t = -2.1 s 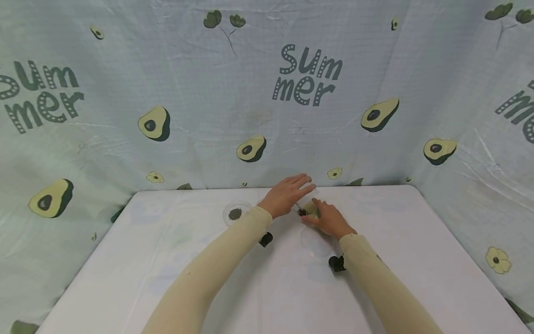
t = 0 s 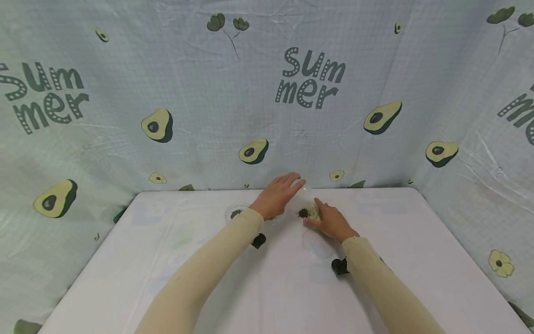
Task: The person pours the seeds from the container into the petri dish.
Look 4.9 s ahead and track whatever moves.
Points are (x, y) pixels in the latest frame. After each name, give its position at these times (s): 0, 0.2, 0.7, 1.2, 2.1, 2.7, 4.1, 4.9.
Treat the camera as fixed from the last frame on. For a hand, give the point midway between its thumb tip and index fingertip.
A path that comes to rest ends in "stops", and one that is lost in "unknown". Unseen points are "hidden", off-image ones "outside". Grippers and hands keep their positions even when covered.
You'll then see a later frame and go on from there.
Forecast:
clear plastic seed container: (297, 195) (296, 195) (290, 195) (282, 195) (271, 196) (260, 195) (240, 202) (229, 204)
left hand: (292, 191) (291, 191) (287, 189) (277, 192) (263, 192) (252, 193) (230, 200) (219, 204)
right hand: (307, 209) (308, 209) (308, 209) (308, 212) (311, 216) (310, 221) (312, 243) (311, 242)

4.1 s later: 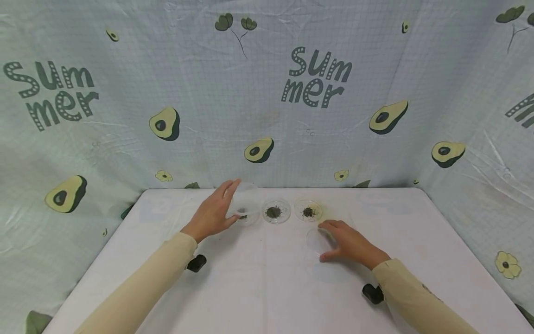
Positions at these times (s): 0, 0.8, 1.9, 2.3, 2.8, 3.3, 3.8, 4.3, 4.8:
clear plastic seed container: (245, 200) (235, 203) (217, 205) (213, 207) stops
clear petri dish lid: (321, 239) (321, 240) (320, 232) (319, 229) (317, 225) (315, 220) (314, 219) stops
left hand: (236, 198) (224, 202) (211, 204) (207, 206) (203, 207) stops
right hand: (316, 242) (316, 241) (315, 230) (314, 227) (311, 224) (310, 221) unknown

